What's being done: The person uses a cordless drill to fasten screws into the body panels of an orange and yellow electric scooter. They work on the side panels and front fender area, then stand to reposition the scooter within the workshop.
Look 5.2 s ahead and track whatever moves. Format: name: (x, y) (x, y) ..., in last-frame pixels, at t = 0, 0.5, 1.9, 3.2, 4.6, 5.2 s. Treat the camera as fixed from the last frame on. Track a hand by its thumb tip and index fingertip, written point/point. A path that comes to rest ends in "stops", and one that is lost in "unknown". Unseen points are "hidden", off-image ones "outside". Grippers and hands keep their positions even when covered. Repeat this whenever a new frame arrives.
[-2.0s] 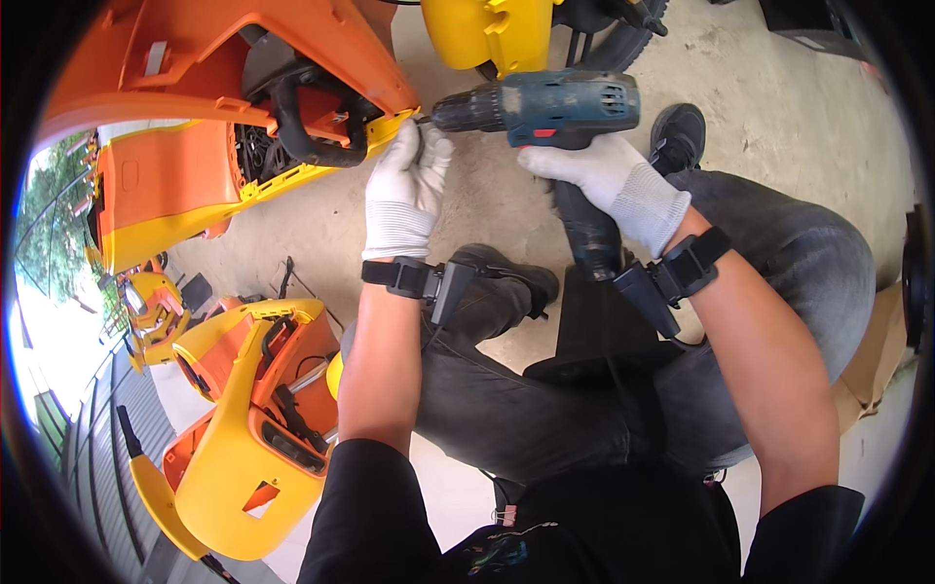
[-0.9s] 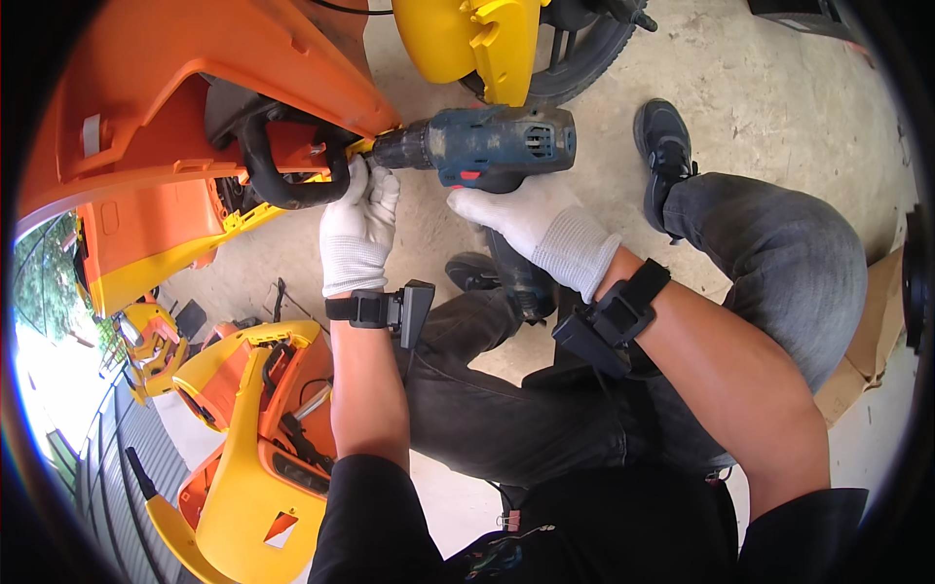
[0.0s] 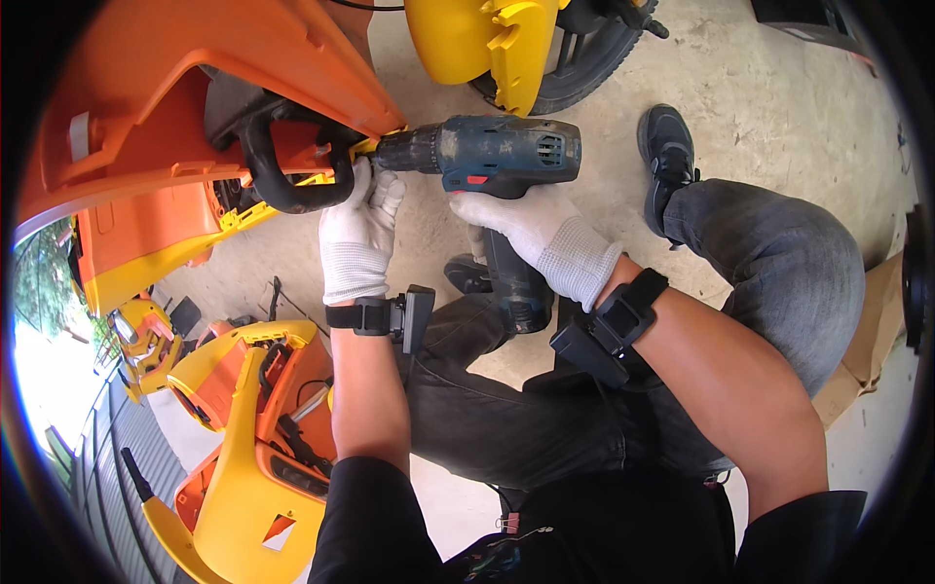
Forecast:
blue and black cordless drill: (500, 159) (497, 166) (500, 166) (496, 172) (492, 186) (493, 177)
left hand: (358, 166)/(366, 157) (362, 161)/(384, 158) (382, 158)/(403, 147) (383, 162)/(409, 160) (385, 153)/(405, 159) (384, 151)/(397, 150)
right hand: (455, 209)/(466, 218) (447, 207)/(455, 216) (454, 212)/(455, 227) (458, 218)/(462, 233) (447, 231)/(451, 255) (454, 220)/(457, 235)

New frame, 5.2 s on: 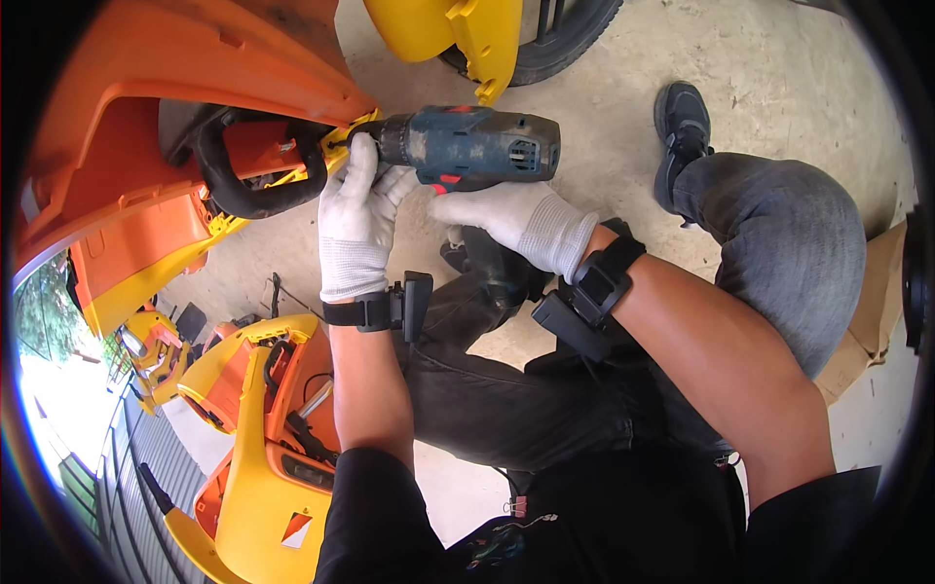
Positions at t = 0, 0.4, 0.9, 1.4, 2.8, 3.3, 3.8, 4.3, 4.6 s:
blue and black cordless drill: (475, 155) (475, 153) (474, 148) (472, 142) (468, 146) (399, 306) (435, 243) (444, 213) (466, 181)
left hand: (358, 138)/(374, 136) (358, 139)/(375, 138) (357, 136)/(377, 135) (356, 137)/(372, 137) (358, 150)/(380, 139) (396, 181)/(411, 185) (511, 246)/(504, 234) (354, 281)/(359, 276) (375, 269)/(375, 266)
right hand: (437, 203)/(442, 219) (439, 206)/(444, 222) (438, 202)/(448, 216) (439, 195)/(448, 206) (444, 191)/(451, 209) (501, 187)/(499, 184) (528, 186)/(524, 160) (514, 158)/(490, 113) (531, 136)/(502, 103)

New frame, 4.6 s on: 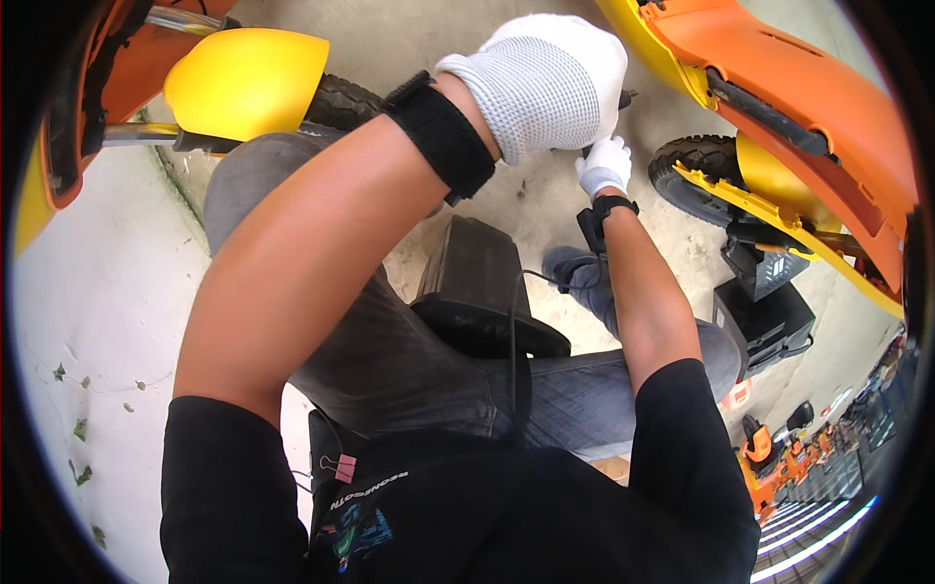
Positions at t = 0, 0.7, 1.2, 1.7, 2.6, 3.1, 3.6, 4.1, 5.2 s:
blue and black cordless drill: (596, 137) (613, 157) (613, 157) (613, 157) (613, 157) (613, 157) (613, 157) hidden (708, 152)
left hand: (602, 94)/(575, 79) (595, 81)/(571, 68) (639, 90)/(608, 70) (618, 101)/(609, 84) (713, 98)/(700, 127) (662, 121)/(663, 125) (659, 83)/(651, 98) (681, 102)/(676, 112) (649, 20)/(638, 33)
right hand: (581, 159)/(604, 132) (546, 168)/(553, 170) (544, 168)/(552, 175) (521, 176)/(526, 185) (672, 121)/(689, 121) (669, 133)/(681, 132) (646, 125)/(642, 127) (578, 155)/(601, 159) (671, 177)/(655, 156)

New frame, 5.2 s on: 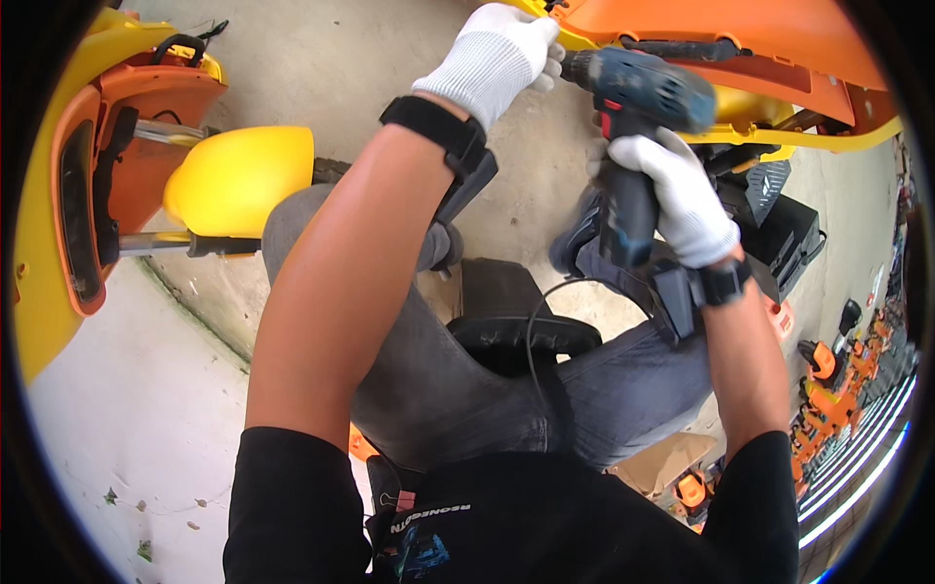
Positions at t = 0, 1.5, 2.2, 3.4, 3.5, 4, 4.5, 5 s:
blue and black cordless drill: (638, 105) (684, 151) (671, 147) (650, 143) (651, 143) (658, 143) (659, 148) (681, 172)
small dark screw: hidden (632, 55) (629, 52) (601, 43) (600, 42) hidden hidden hidden
left hand: (553, 24)/(550, 39) (575, 40)/(563, 50) (570, 44)/(561, 55) (575, 46)/(562, 57) (574, 46)/(563, 54) (573, 46)/(573, 44) (581, 60)/(586, 41) (558, 46)/(553, 52)
right hand: (622, 141)/(604, 132) (641, 146)/(616, 143) (622, 137)/(603, 143) (594, 155)/(580, 146) (595, 156)/(581, 145) (605, 148)/(596, 142) (610, 156)/(597, 150) (640, 214)/(641, 183)

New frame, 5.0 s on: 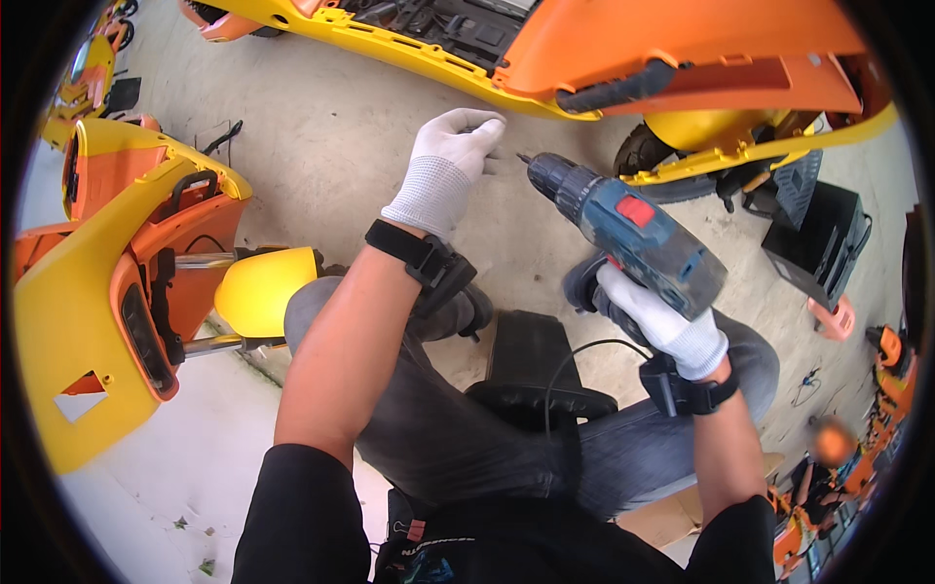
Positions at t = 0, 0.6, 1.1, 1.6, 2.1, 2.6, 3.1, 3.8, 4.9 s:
blue and black cordless drill: (640, 241) (673, 192) (671, 184) (661, 204) (658, 214) (636, 212) (597, 129) (627, 55) (612, 47)
small dark screw: hidden (518, 93) (520, 98) (520, 107) (524, 114) (525, 114) hidden hidden hidden
left hand: (500, 122)/(503, 124) (505, 75)/(522, 93) (510, 80)/(522, 102) (516, 89)/(519, 109) (523, 95)/(521, 118) (519, 93)/(525, 122) (522, 113)/(526, 105) (499, 72)/(505, 80) (497, 73)/(493, 93)
right hand: (608, 289)/(610, 253) (624, 237)/(627, 209) (627, 229)/(628, 207) (629, 241)/(634, 190) (628, 235)/(632, 198) (613, 238)/(619, 186) (580, 185)/(580, 127) (493, 22)/(481, 12) outside/(525, 2)

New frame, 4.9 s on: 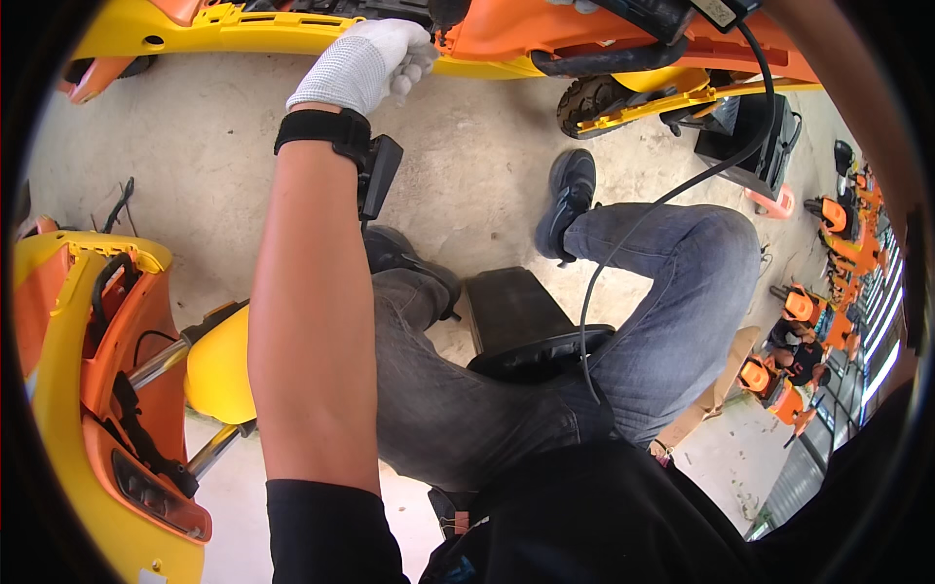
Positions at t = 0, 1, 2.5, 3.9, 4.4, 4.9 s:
blue and black cordless drill: (621, 9) outside outside (602, 76) (598, 62) (592, 66)
small dark screw: hidden hidden hidden (401, 40) (385, 25) (384, 25)
left hand: (430, 35)/(427, 59) (413, 17)/(417, 50) (414, 19)/(412, 44) (385, 34)/(388, 34) (362, 19)/(382, 25) (362, 16)/(383, 27)
right hand: outside outside outside (571, 147)/(559, 109) (564, 117)/(549, 94) (557, 130)/(547, 97)

